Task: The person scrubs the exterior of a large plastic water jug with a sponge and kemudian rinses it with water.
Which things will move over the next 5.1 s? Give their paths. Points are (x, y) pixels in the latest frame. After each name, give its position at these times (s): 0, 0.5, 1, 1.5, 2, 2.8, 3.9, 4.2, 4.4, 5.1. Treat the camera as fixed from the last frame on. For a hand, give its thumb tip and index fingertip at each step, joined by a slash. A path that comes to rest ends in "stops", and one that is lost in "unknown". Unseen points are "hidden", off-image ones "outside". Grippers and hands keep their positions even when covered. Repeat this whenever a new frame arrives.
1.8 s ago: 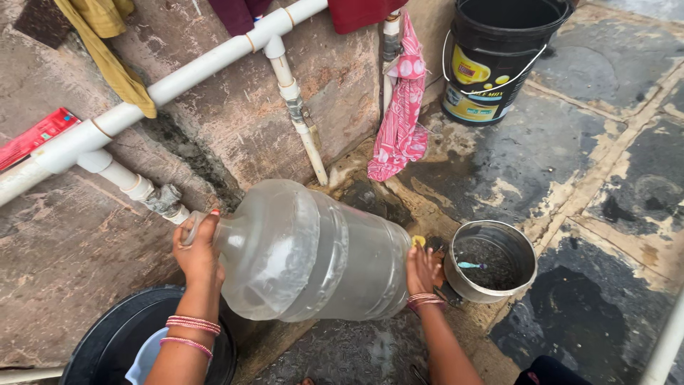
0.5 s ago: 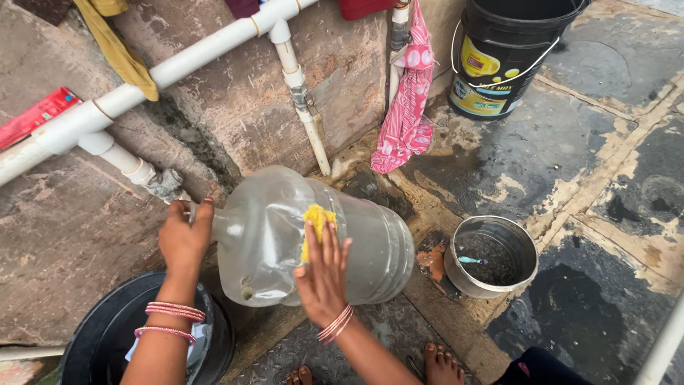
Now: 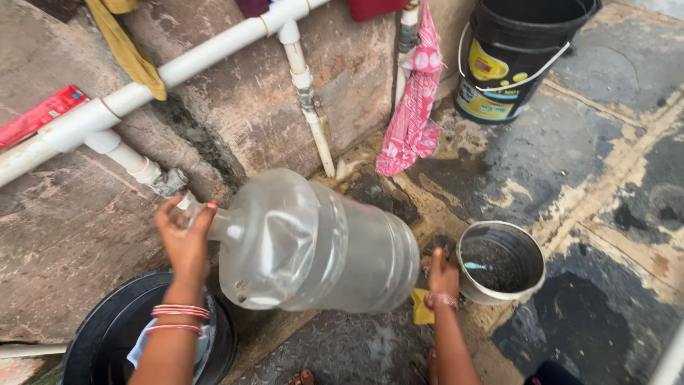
large clear plastic water jug: (312, 246) (307, 216) (332, 273) (330, 284) (309, 290) (285, 277) (408, 221) (416, 317) (413, 317) (413, 201)
left hand: (208, 210)/(181, 202) (165, 207)/(157, 187) (180, 270)/(157, 235) (192, 260)/(179, 234) (195, 220)/(174, 212) outside (207, 233)/(235, 238) (237, 258)/(256, 271) (213, 251)/(223, 262) (66, 218)/(112, 223)
right hand: (438, 250)/(440, 264) (446, 218)/(429, 217) (468, 253)/(441, 239) (436, 259)/(409, 255) (429, 259)/(390, 261) (467, 244)/(447, 214) outside (588, 285)/(614, 292) (615, 304)/(639, 304) outside

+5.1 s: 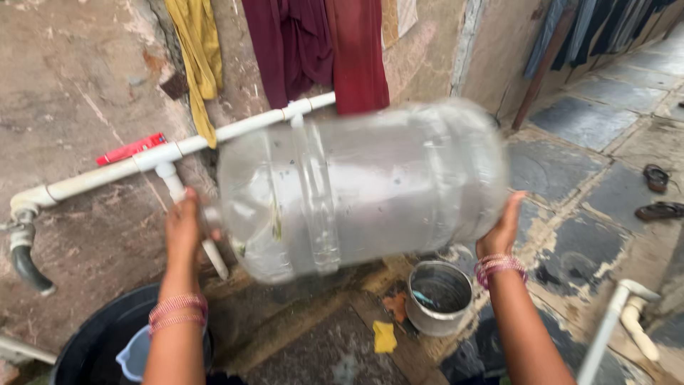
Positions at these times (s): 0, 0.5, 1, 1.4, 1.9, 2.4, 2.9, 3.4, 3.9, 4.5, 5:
large clear plastic water jug: (361, 190) (337, 282) (331, 279) (350, 177) (348, 231) (347, 207) (361, 215) (334, 276) (361, 220) (345, 266) (357, 208)
left hand: (189, 193)/(203, 203) (204, 283)/(207, 294) (215, 264)/(210, 286) (194, 218)/(192, 210) (211, 226)/(220, 235) (212, 217)/(217, 219) (214, 223)/(219, 228) (207, 254)/(207, 263) (193, 230)/(200, 227) (219, 242)/(228, 260) (201, 223)/(208, 228)
right hand: (517, 200)/(495, 183) (422, 263)/(437, 270) (400, 242)/(418, 256) (466, 207)/(456, 188) (466, 222)/(448, 218) (464, 209)/(454, 201) (490, 224)/(468, 215) (417, 238)/(430, 252) (482, 222)/(460, 209) (427, 234)/(435, 249) (480, 210)/(458, 204)

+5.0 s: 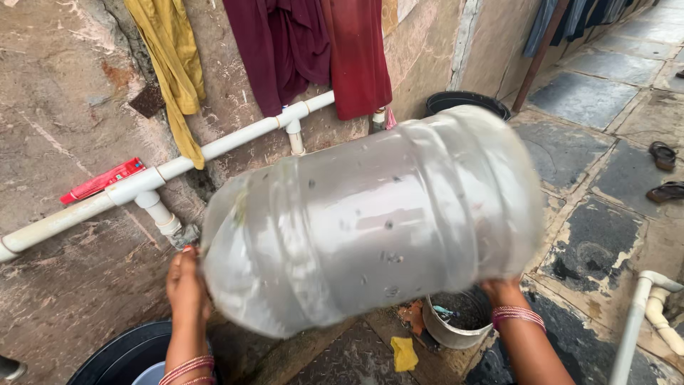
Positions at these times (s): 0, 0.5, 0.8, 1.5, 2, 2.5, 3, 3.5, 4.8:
large clear plastic water jug: (372, 221) (368, 307) (374, 193) (363, 319) (367, 225) (365, 311) (378, 208) (370, 280) (368, 320)
left hand: (188, 248)/(197, 251) (233, 280)/(238, 307) (204, 252)/(199, 233) (231, 281)/(227, 293) (189, 247)/(193, 247) (225, 274)/(230, 298) (206, 246)/(207, 246) (225, 262)/(237, 283) (241, 292)/(243, 312)
right hand: (518, 222)/(486, 211) (440, 255)/(464, 270) (556, 209)/(506, 193) (443, 266)/(457, 280) (511, 230)/(507, 206) (449, 252)/(458, 262) (550, 216)/(516, 194) (463, 231)/(483, 232) (434, 256)/(454, 271)

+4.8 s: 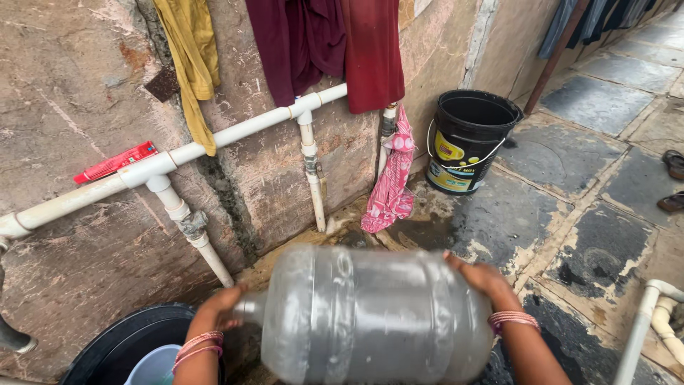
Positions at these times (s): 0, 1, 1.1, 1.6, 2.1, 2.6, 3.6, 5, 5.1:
large clear plastic water jug: (374, 317) (368, 317) (369, 313) (395, 226) (370, 302) (392, 196) (374, 181) (401, 218) (384, 216)
left hand: (247, 281)/(249, 301) (241, 266)/(239, 296) (244, 270)/(241, 294) (205, 236)/(205, 235) (240, 267)/(234, 287) (200, 235)/(199, 225) (187, 241)/(179, 221) (198, 240)/(201, 240) (205, 234)/(211, 234)
right hand: (445, 254)/(465, 271) (446, 267)/(457, 285) (445, 257)/(454, 278) (526, 226)/(492, 216) (451, 259)/(475, 269) (537, 223)/(508, 201) (533, 212)/(509, 211) (546, 226)/(519, 206) (543, 232)/(515, 215)

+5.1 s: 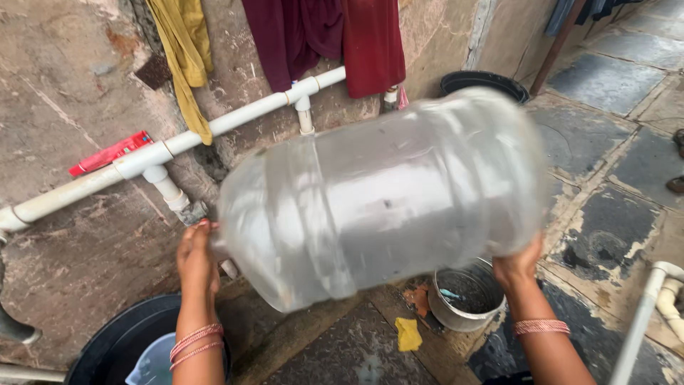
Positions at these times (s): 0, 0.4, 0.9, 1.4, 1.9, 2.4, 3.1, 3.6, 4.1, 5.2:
large clear plastic water jug: (383, 201) (364, 314) (385, 192) (364, 280) (376, 179) (362, 236) (367, 166) (372, 267) (377, 186) (362, 234)
left hand: (203, 222)/(209, 223) (245, 279)/(240, 292) (207, 222)/(206, 221) (223, 242)/(233, 267) (186, 230)/(188, 222) (202, 230)/(221, 238) (186, 216)/(184, 213) (229, 240)/(243, 253) (196, 233)/(194, 210) (210, 234)/(224, 238)
right hand: (544, 214)/(516, 197) (439, 261)/(448, 283) (552, 204)/(533, 182) (445, 238)/(449, 250) (526, 215)/(513, 207) (491, 211)/(474, 209) (540, 200)/(510, 178) (479, 224)/(477, 238) (536, 200)/(518, 191) (479, 232)/(481, 221)

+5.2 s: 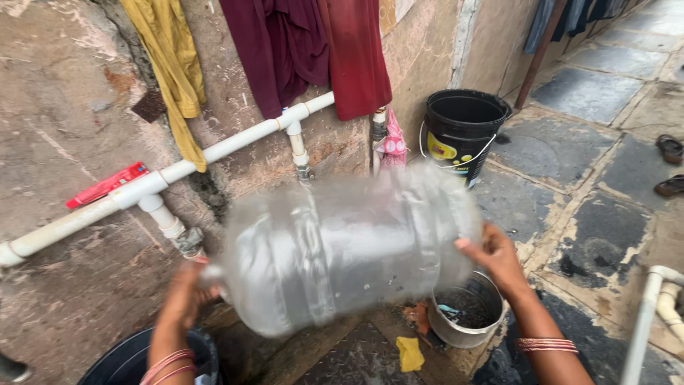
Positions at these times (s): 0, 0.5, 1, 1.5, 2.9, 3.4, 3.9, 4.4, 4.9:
large clear plastic water jug: (351, 251) (358, 228) (356, 306) (378, 223) (364, 230) (354, 267) (401, 219) (370, 318) (373, 197)
left hand: (199, 258)/(214, 261) (190, 246)/(198, 247) (224, 278)/(227, 301) (200, 246)/(201, 245) (189, 251)/(206, 257) (204, 264)/(213, 267) (200, 249)/(209, 241) (242, 285)/(233, 306) (183, 240)/(184, 235)
right hand: (463, 244)/(465, 233) (515, 226)/(486, 218) (434, 251)/(446, 270) (504, 214)/(481, 201) (509, 223)/(487, 212) (455, 235)/(463, 237) (523, 209)/(504, 195) (444, 258)/(463, 266) (510, 222)/(493, 202)

